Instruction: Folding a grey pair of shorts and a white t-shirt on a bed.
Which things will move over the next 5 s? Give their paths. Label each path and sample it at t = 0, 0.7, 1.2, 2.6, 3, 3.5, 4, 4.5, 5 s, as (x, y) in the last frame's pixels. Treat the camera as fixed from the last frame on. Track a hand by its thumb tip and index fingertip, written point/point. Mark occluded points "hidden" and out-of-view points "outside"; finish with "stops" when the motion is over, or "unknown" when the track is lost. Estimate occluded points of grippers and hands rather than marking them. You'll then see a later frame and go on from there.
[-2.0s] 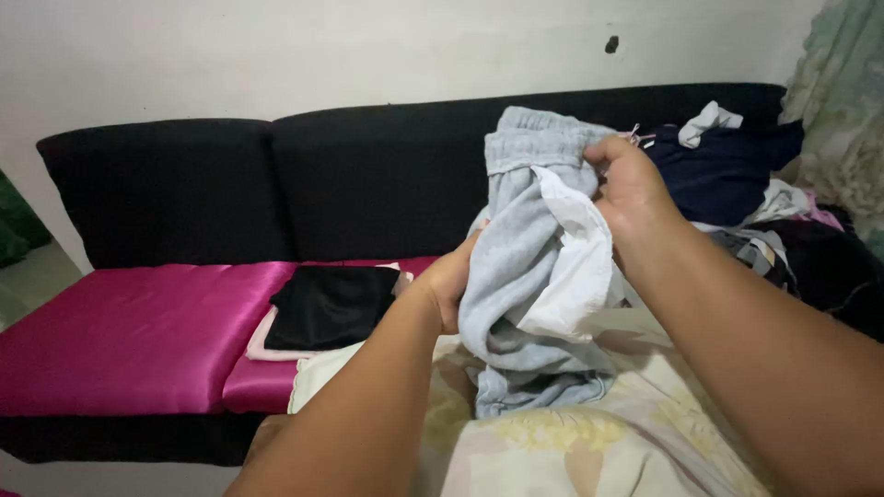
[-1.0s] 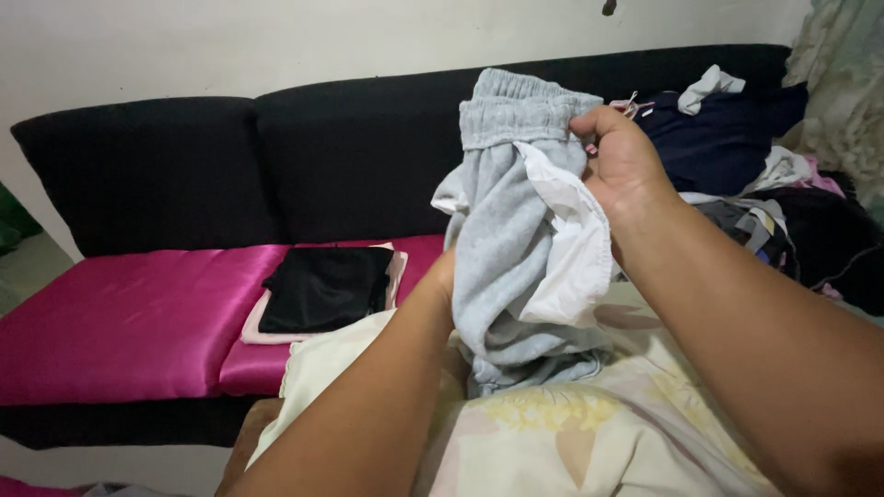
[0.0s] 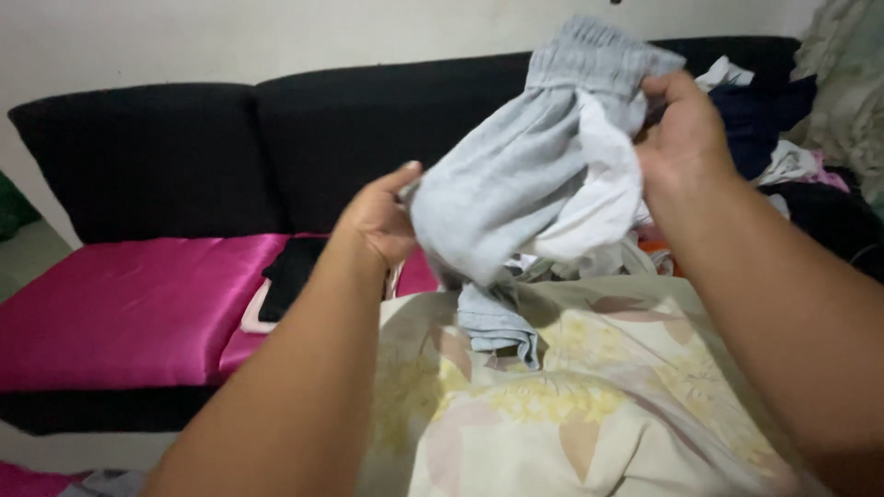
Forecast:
light grey sweatpants with white pockets: (518, 193) (472, 191) (447, 96) (578, 130) (581, 119) (588, 118) (555, 122) (569, 195) (580, 229)
left hand: (425, 160)/(457, 175) (400, 163)/(395, 128) (339, 51)/outside (473, 263)/(466, 236) (514, 244)/(512, 219) (528, 257)/(505, 219) (418, 185)/(409, 184) (422, 258)/(426, 260) (422, 302)/(428, 287)
right hand: (646, 78)/(624, 66) (608, 134)/(610, 126) (640, 89)/(630, 76) (677, 58)/(639, 41) (678, 46)/(649, 23) (689, 43)/(663, 19) (713, 41)/(688, 17) (709, 95)/(685, 79) (727, 137)/(699, 127)

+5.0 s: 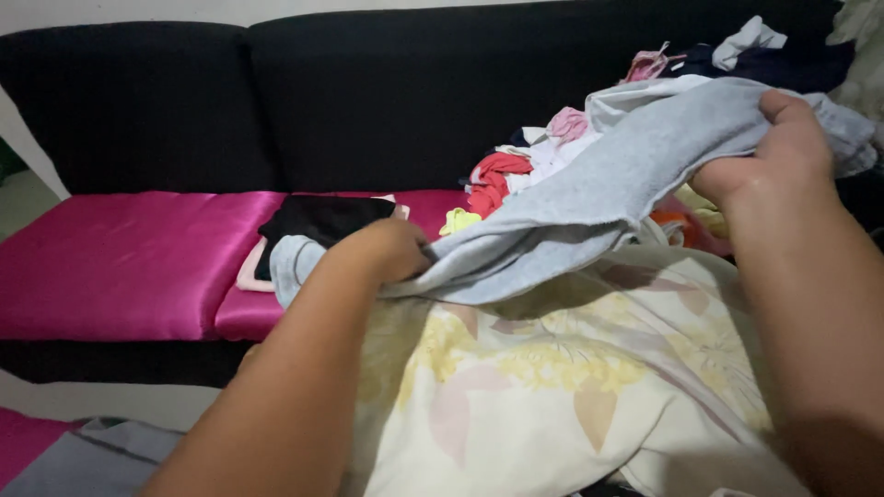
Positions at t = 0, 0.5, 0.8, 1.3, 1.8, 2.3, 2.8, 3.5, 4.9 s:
light grey sweatpants with white pockets: (594, 191) (590, 205) (590, 201) (574, 166) (576, 199) (589, 181) (609, 175) (621, 177) (606, 201)
left hand: (424, 262)/(431, 247) (377, 196)/(371, 183) (409, 259)/(413, 229) (352, 105)/(353, 106) (388, 216)/(387, 236) (370, 172)/(371, 175) (445, 221)/(434, 214) (500, 275)/(484, 225) (423, 257)/(429, 228)
right hand: (762, 93)/(732, 81) (777, 109)/(746, 96) (777, 103)/(748, 92) (789, 110)/(758, 89) (776, 117)/(749, 100) (788, 109)/(760, 94) outside/(850, 87) outside/(880, 72) (786, 145)/(760, 140)

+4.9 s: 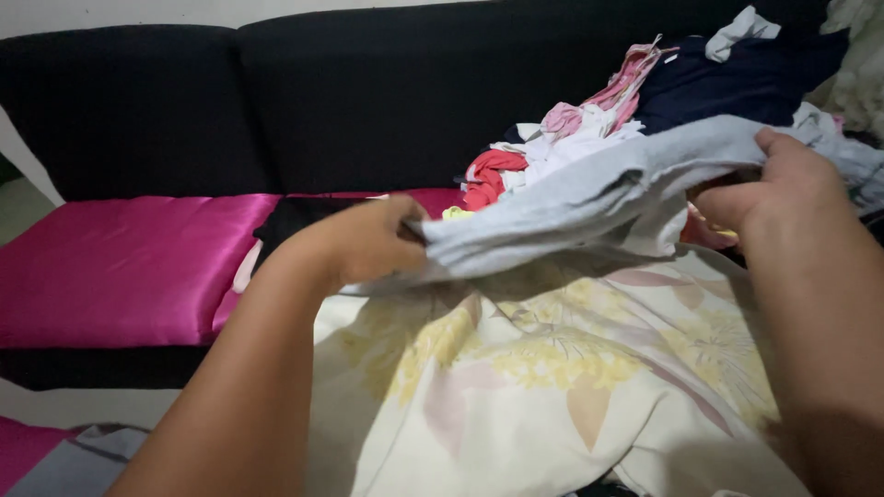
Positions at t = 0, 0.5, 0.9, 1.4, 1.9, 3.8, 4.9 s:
light grey sweatpants with white pockets: (601, 196) (586, 152) (586, 194) (588, 215) (585, 205) (556, 281) (584, 273)
left hand: (418, 256)/(424, 227) (381, 167)/(379, 154) (379, 252)/(368, 243) (395, 291)/(392, 271) (376, 265)/(382, 258) (310, 292)/(270, 282) (397, 230)/(401, 259)
right hand: (783, 136)/(757, 132) (778, 193)/(805, 156) (822, 133)/(827, 118) (756, 143)/(735, 139) (759, 140)/(739, 131) (883, 156)/(861, 153) (388, 264)/(382, 224)

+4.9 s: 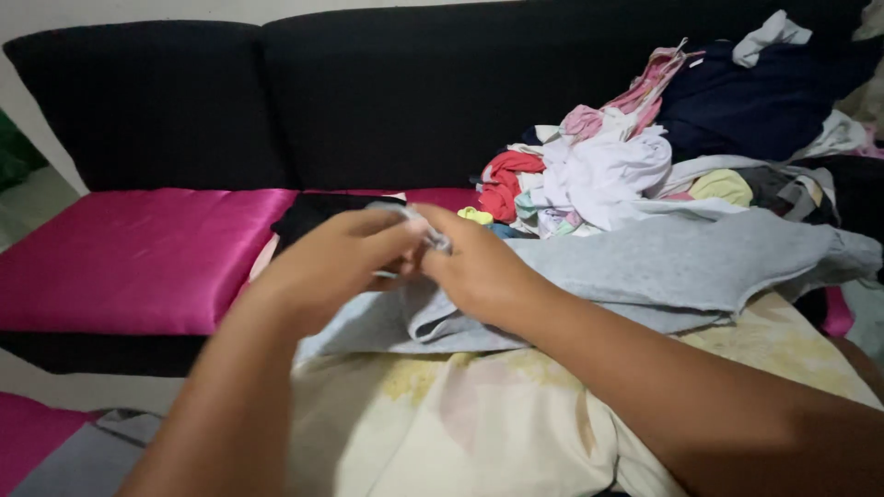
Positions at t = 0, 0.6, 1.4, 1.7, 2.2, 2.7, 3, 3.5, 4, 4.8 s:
light grey sweatpants with white pockets: (608, 276) (601, 271) (532, 280) (531, 285) (553, 262) (571, 281) (600, 284) (630, 279) (627, 267) (649, 265)
left hand: (417, 227)/(419, 257) (298, 284)/(295, 278) (302, 290)/(325, 271) (275, 250)/(328, 262) (257, 238)/(293, 223) (239, 217)/(269, 197) (430, 85)/(454, 95) (465, 245)/(469, 266) (468, 209)/(483, 232) (429, 191)/(444, 217)
right hand: (407, 262)/(401, 221) (505, 205)/(487, 210) (313, 264)/(299, 261) (286, 325)/(282, 308) (456, 353)/(431, 260) (491, 351)/(457, 331) (485, 356)/(471, 343) (475, 357)/(470, 338) (475, 373)/(484, 349) (531, 295)/(533, 235)

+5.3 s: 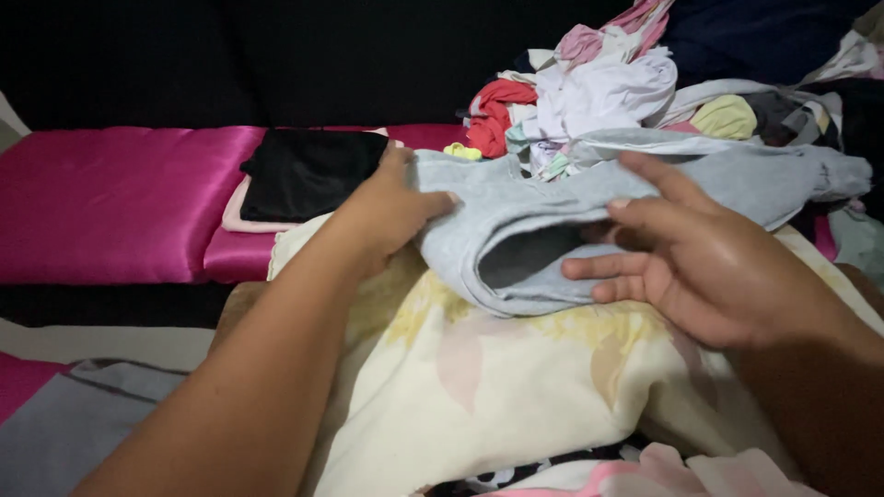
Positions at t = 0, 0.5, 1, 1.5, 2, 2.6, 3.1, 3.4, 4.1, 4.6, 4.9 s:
light grey sweatpants with white pockets: (587, 200) (604, 221) (583, 237) (601, 194) (597, 161) (674, 127) (637, 95) (589, 74) (637, 66) outside (590, 36)
left hand: (453, 203)/(412, 152) (480, 247)/(430, 191) (471, 228)/(426, 176) (472, 172)/(440, 106) (473, 181)/(511, 160) (526, 192)/(541, 154) (508, 126)/(531, 118) (464, 105)/(493, 86) outside outside (481, 47)/outside
right hand: (627, 208)/(615, 172) (671, 241)/(645, 226) (575, 312)/(575, 193) (624, 227)/(602, 224) (678, 165)/(621, 176) (830, 90)/(700, 95) (633, 194)/(628, 148) (640, 136)/(623, 132) (723, 84)/(766, 68) outside (736, 68)/outside

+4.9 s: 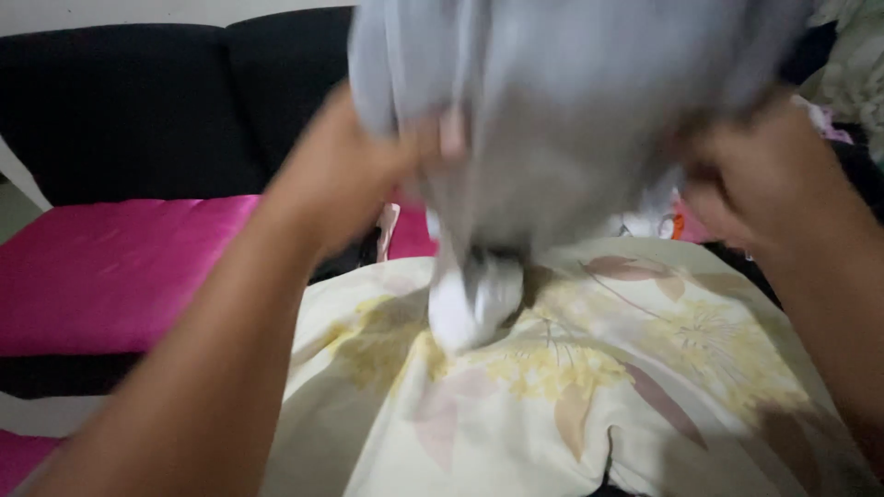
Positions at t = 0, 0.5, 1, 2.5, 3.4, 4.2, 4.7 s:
light grey sweatpants with white pockets: (552, 124) (564, 371) (601, 310) (559, 262) (554, 284) (541, 291) (514, 289)
left hand: (459, 142)/(459, 93) (480, 413)/(506, 349) (470, 327)/(482, 290) (474, 236)/(479, 241) (466, 283)/(453, 287) (450, 227)/(449, 221) (453, 196)/(436, 213)
right hand: (679, 144)/(679, 81) (707, 417)/(655, 348) (766, 371)/(754, 332) (643, 244)/(629, 218) (651, 286)/(643, 247) (512, 310)/(508, 264) (528, 273)/(517, 248)

